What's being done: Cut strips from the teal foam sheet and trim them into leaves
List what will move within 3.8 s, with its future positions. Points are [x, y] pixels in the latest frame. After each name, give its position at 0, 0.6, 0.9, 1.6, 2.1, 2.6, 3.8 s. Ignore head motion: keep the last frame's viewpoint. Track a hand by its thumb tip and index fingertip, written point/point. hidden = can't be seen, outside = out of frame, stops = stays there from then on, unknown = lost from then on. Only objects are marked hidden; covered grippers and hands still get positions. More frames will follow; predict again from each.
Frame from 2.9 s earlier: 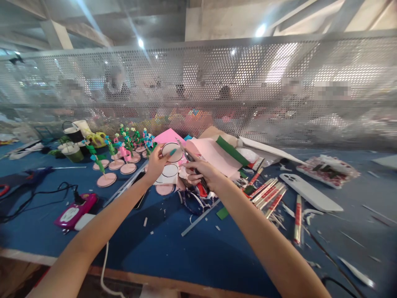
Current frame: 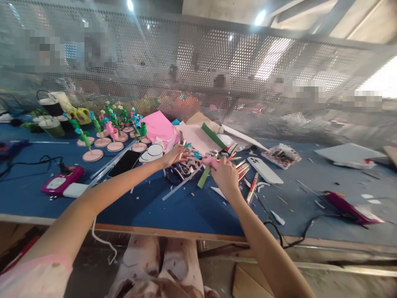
white disc with dark rim: [172, 160] [173, 166] [163, 157] [167, 159] [169, 161] stops
pink hot glue gun: [212, 162] [213, 134] [205, 149] [188, 160] stops
left hand: [186, 146]/[190, 149] [175, 178]/[173, 156] [168, 167]/[162, 146] [170, 169]/[165, 149] [171, 173]/[168, 151] stops
right hand: [212, 166]/[220, 161] [204, 140]/[203, 143] [198, 149]/[196, 156] [180, 164]/[186, 175] [177, 165]/[180, 173] [177, 167]/[179, 172] [179, 164]/[183, 171]

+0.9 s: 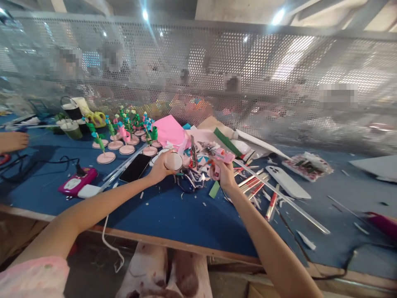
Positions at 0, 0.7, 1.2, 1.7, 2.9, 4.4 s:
white disc with dark rim: [174, 161] [178, 164] [180, 167] [180, 167] [180, 167] [179, 165]
pink hot glue gun: [220, 156] [200, 167] [199, 170] [200, 170] [202, 168] [204, 166]
left hand: [179, 173]/[173, 150] [181, 175]/[176, 154] [182, 180]/[179, 156] [182, 179]/[179, 156] [182, 179]/[178, 157] [181, 176]/[175, 155]
right hand: [212, 156]/[209, 163] [192, 170]/[198, 183] [189, 172]/[192, 180] [189, 173]/[190, 179] [191, 170]/[195, 178] [195, 170]/[199, 178]

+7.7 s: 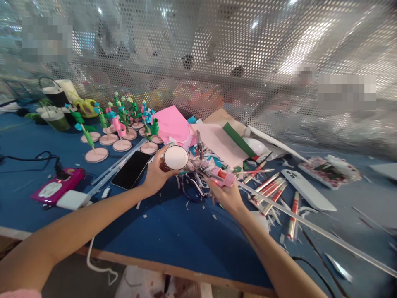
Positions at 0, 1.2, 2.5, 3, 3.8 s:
white disc with dark rim: [176, 157] [176, 156] [175, 158] [182, 165] [184, 166]
pink hot glue gun: [215, 173] [212, 176] [213, 175] [212, 178] [207, 181]
small brown cylinder: [164, 164] [164, 164] [164, 164] [170, 169] [172, 171]
left hand: [182, 172]/[169, 145] [182, 171]/[168, 145] [182, 172]/[167, 148] [186, 180]/[177, 154] [186, 181]/[180, 156]
right hand: [205, 178]/[206, 184] [201, 182]/[206, 190] [204, 181]/[208, 188] [201, 183]/[200, 187] [194, 183]/[193, 183]

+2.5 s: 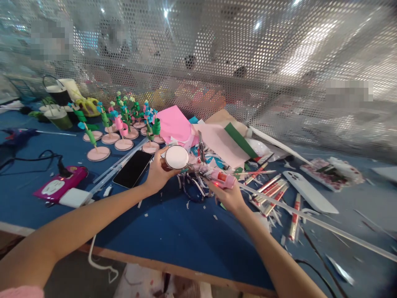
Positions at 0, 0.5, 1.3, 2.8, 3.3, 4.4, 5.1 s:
white disc with dark rim: [177, 157] [184, 165] [186, 166] [181, 161] [179, 159] [176, 156] [181, 160]
pink hot glue gun: [215, 175] [213, 178] [209, 181] [206, 181] [206, 180] hidden [205, 180]
small brown cylinder: [166, 164] [171, 168] [174, 171] [170, 167] [168, 165] [167, 164] [169, 166]
left hand: [184, 172]/[169, 148] [187, 180]/[178, 154] [187, 181]/[181, 156] [183, 175]/[173, 152] [182, 173]/[169, 150] [184, 170]/[169, 149] [184, 174]/[172, 151]
right hand: [205, 181]/[209, 189] [202, 183]/[202, 187] [196, 183]/[194, 183] [193, 186]/[191, 189] [196, 185]/[191, 182] unknown

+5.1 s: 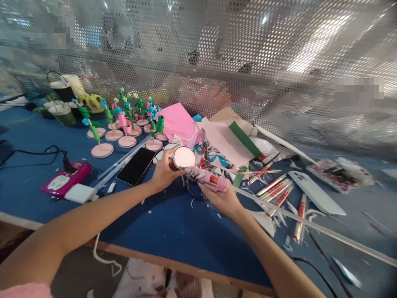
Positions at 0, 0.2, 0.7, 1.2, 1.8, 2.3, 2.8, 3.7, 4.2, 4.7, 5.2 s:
pink hot glue gun: [210, 178] [210, 178] [212, 176] [216, 173] [225, 170] [221, 174] [220, 174] [218, 178] [218, 176] [213, 180] [214, 180]
left hand: [188, 172]/[176, 149] [188, 172]/[175, 148] [187, 169]/[172, 147] [188, 168]/[172, 147] [188, 171]/[175, 149] [190, 180]/[182, 153] stops
right hand: [197, 183]/[196, 186] [199, 182]/[197, 184] [201, 182]/[200, 187] [206, 180]/[205, 182] [211, 175]/[213, 182] [208, 179]/[208, 184] [206, 180]/[206, 184] [206, 180]/[211, 189] [205, 179]/[210, 186] [204, 179]/[209, 184] [206, 180]/[213, 188]

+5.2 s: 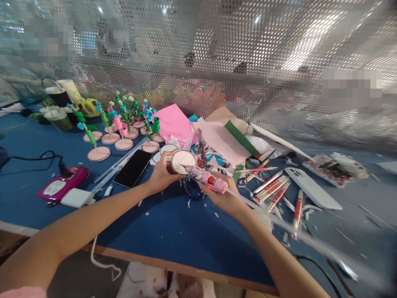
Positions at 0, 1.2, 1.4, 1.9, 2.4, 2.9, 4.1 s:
white disc with dark rim: [183, 162] [157, 139] [155, 139] [158, 140] [165, 145] [181, 159] [174, 160]
pink hot glue gun: [208, 179] [212, 169] [209, 180] stops
small brown cylinder: [170, 167] [154, 150] [152, 150] [154, 151] [161, 155] [170, 165] [170, 166]
pink disc with dark rim: hidden [164, 171] [164, 171] [169, 166] [198, 159] [202, 157] [185, 162]
left hand: [187, 177]/[176, 154] [167, 149]/[148, 135] [166, 147]/[147, 134] [167, 149]/[149, 136] [174, 156]/[158, 139] [184, 175]/[175, 148] [185, 175]/[177, 149]
right hand: [202, 179]/[210, 187] [212, 170]/[216, 164] [173, 179]/[174, 171] [177, 171]/[169, 166] [204, 158]/[207, 153] [208, 155]/[214, 160] [190, 160]/[198, 171]

